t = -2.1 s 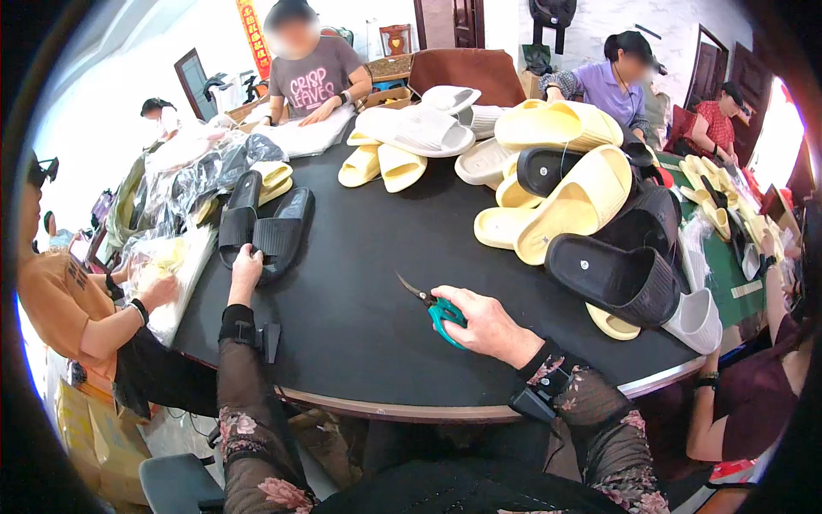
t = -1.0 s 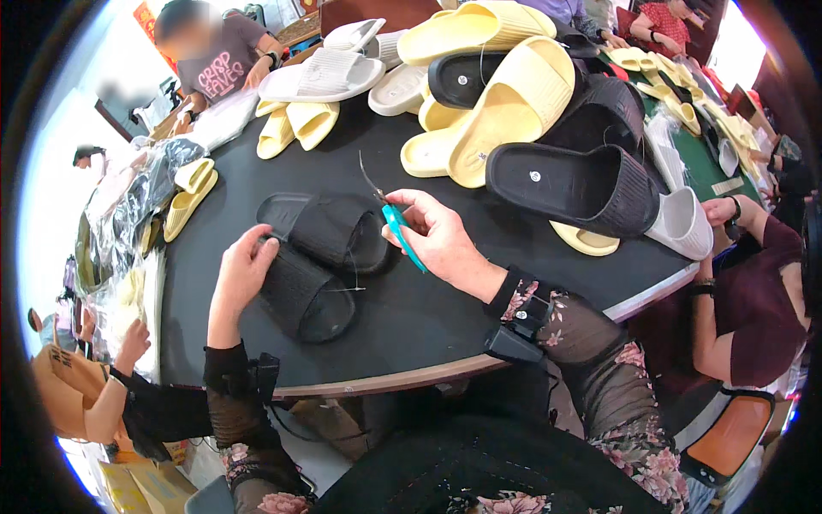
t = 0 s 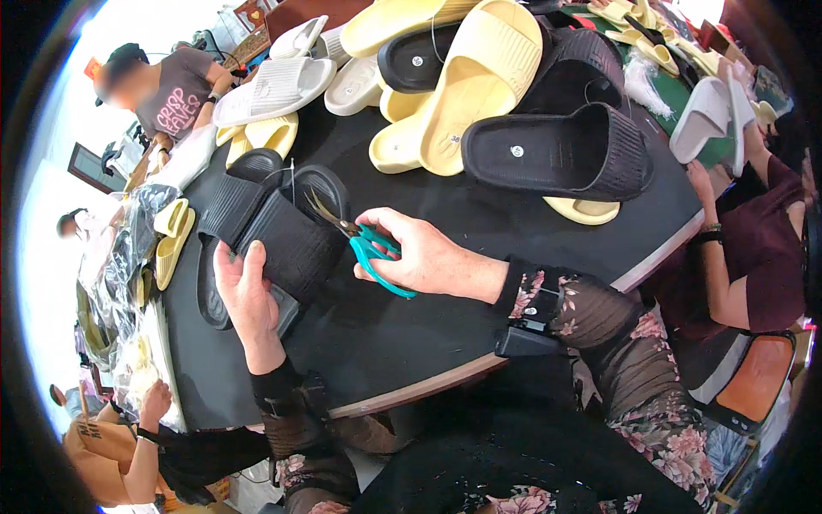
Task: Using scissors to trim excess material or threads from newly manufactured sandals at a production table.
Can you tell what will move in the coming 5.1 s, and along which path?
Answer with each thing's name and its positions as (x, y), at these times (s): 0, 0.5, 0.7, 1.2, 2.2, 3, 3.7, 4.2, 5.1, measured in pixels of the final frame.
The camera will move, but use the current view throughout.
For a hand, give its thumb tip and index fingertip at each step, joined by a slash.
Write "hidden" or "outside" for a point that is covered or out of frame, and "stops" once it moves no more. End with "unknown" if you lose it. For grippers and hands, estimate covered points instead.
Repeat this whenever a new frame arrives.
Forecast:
teal-handled scissors: (361, 239) (359, 254) (359, 252) (361, 249) (363, 242) (363, 233) (363, 226) (366, 217) (371, 209)
pair of black slide sandals: (267, 234) (250, 231) (256, 228) (267, 223) (272, 216) (287, 223) (292, 221) stops
left hand: (254, 240)/(236, 223) (248, 253)/(222, 231) (253, 255)/(227, 231) (263, 254)/(234, 228) (278, 259)/(245, 227) (266, 260)/(254, 230) (270, 259)/(264, 230) (276, 266)/(270, 236) unknown
right hand: (357, 273)/(361, 227) (367, 284)/(366, 241) (366, 282)/(365, 240) (371, 272)/(367, 236) (370, 266)/(369, 228) (374, 258)/(373, 219) (374, 251)/(374, 213) (373, 245)/(374, 202) (376, 236)/(375, 196)

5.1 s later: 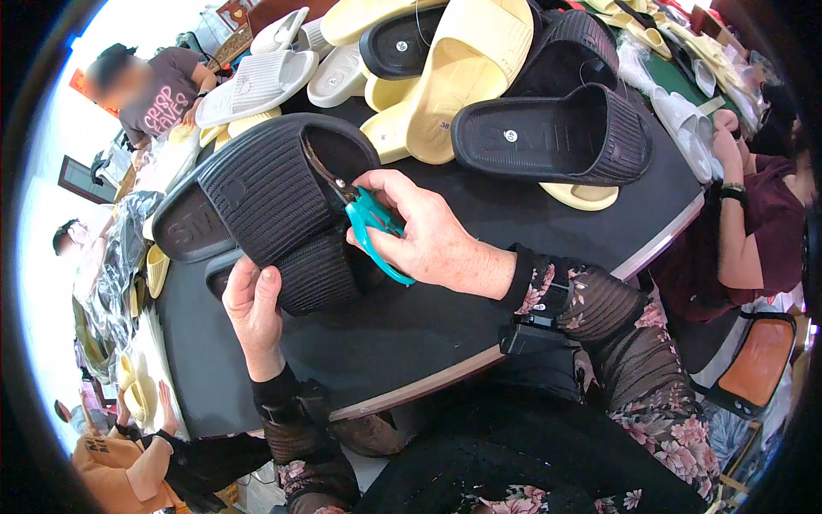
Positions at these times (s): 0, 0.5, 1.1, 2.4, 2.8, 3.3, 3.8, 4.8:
teal-handled scissors: (357, 203) (356, 202) (356, 197) (370, 198) (371, 207) (367, 208) (368, 207) (377, 207)
pair of black slide sandals: (279, 219) (280, 219) (281, 217) (325, 259) stops

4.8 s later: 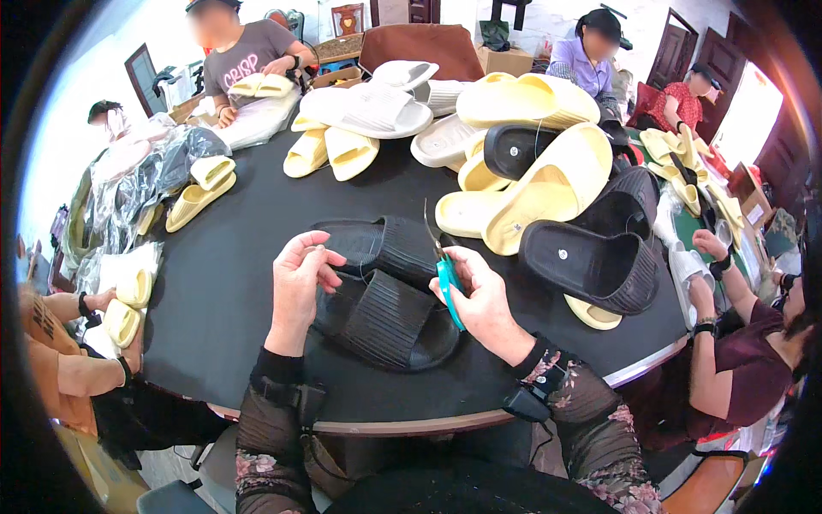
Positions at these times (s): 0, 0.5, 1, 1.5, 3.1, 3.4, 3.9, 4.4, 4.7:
teal-handled scissors: (443, 266) (443, 264) (444, 267) (444, 266) (458, 294) (453, 274) stops
right hand: (437, 284)/(442, 254) (441, 284)/(442, 254) (434, 286)/(444, 256) (436, 284)/(444, 254) (454, 280)/(449, 257) (445, 271)/(445, 251) (440, 280)/(448, 257) stops

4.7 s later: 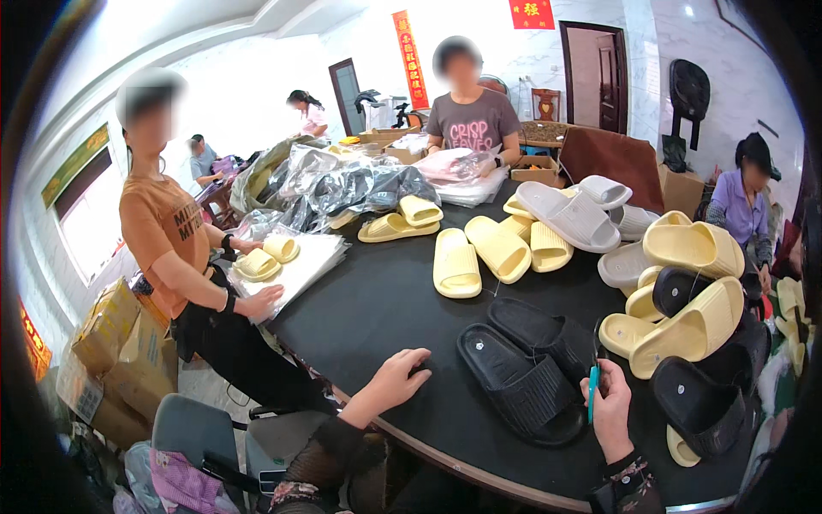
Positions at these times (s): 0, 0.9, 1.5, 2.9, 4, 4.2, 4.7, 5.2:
left hand: (427, 373)/(428, 354) (306, 220)/(330, 227) (242, 200)/(322, 134) (509, 330)/(517, 330) (507, 336)/(516, 334) stops

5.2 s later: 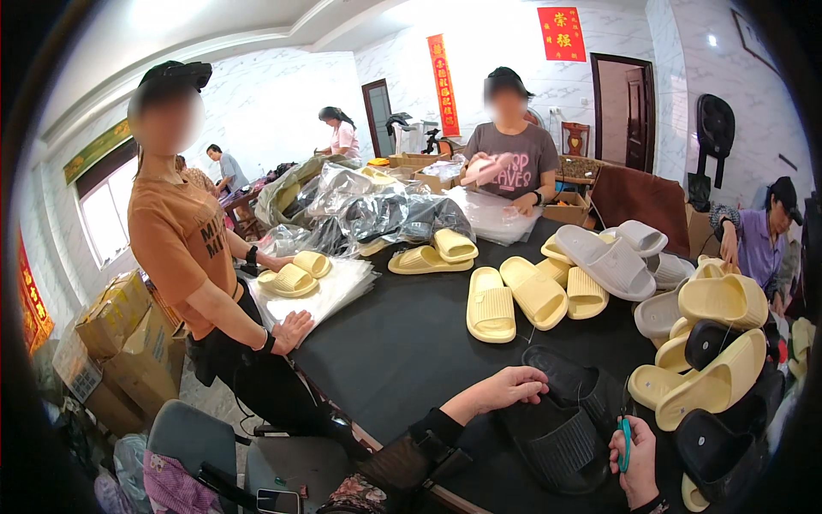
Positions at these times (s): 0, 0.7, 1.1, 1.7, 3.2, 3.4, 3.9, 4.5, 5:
pair of black slide sandals: (565, 419) (565, 419) (565, 419) (565, 419) (565, 419) (565, 419) (565, 419) (560, 421) (548, 431)
left hand: (539, 385)/(547, 382) (530, 365)/(536, 366) (507, 343)/(509, 351) (502, 336)/(502, 347) (502, 338)/(503, 348) (501, 339)/(503, 348) (502, 345)/(502, 352) (582, 408)/(583, 390) (581, 419)/(570, 398)

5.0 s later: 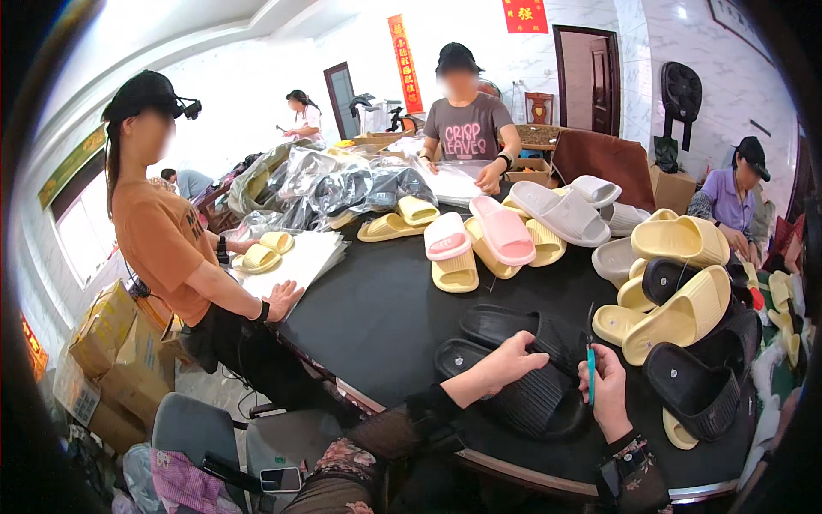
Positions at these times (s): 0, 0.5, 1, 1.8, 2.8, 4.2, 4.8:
teal-handled scissors: (591, 356) (586, 353) (546, 343) (557, 333) (548, 346) (598, 371) (599, 369)
pair of black slide sandals: (516, 370) (456, 312) (453, 314) (507, 328) (481, 326) (635, 216) (630, 224)
left hand: (547, 358)/(536, 342) (450, 310)/(435, 292) (440, 336)/(425, 306) (488, 370)/(468, 327) (436, 335)/(422, 303) (606, 203)/(616, 180) (587, 228)/(580, 204)
right hand: (581, 365)/(587, 349) (580, 367)/(585, 345) (542, 367)/(549, 330) (561, 355)/(569, 325) (547, 368)/(553, 339) (590, 384)/(598, 361) (591, 384)/(596, 365)

